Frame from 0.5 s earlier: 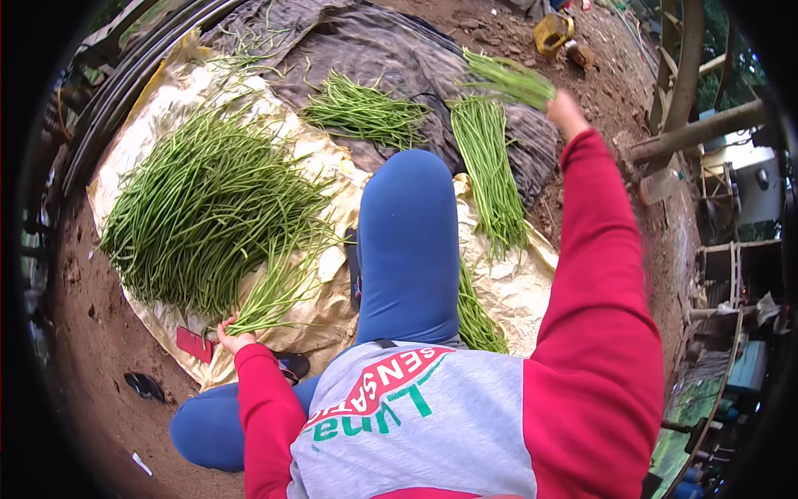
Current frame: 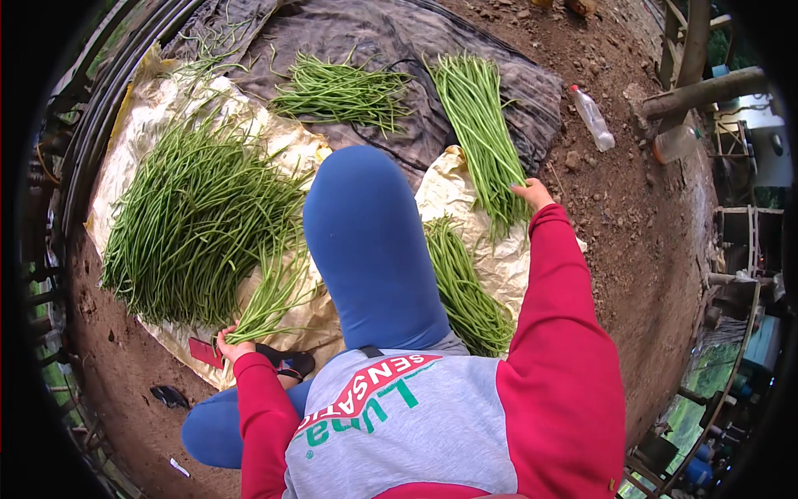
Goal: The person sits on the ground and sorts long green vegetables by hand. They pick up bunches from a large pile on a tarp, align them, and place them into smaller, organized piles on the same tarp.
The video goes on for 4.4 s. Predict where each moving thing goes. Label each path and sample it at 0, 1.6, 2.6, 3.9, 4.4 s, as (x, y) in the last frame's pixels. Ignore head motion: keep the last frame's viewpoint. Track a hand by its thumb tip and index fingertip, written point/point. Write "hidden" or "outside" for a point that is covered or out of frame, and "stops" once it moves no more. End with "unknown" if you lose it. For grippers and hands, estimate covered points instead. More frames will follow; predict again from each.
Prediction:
bunch of long green beans: (481, 128) (450, 140) stops
loose bunch of long green beans: (267, 303) (269, 294) (163, 297) (163, 260) (156, 264)
left hand: (217, 332)/(223, 334) (212, 313)/(220, 317) (114, 302)/(118, 281) (135, 276)/(140, 271) (122, 274)/(132, 270)
right hand: (510, 184)/(520, 181) (490, 69)/(494, 71) (158, 313)/(156, 306) (151, 266)/(150, 258) (153, 272)/(154, 265)

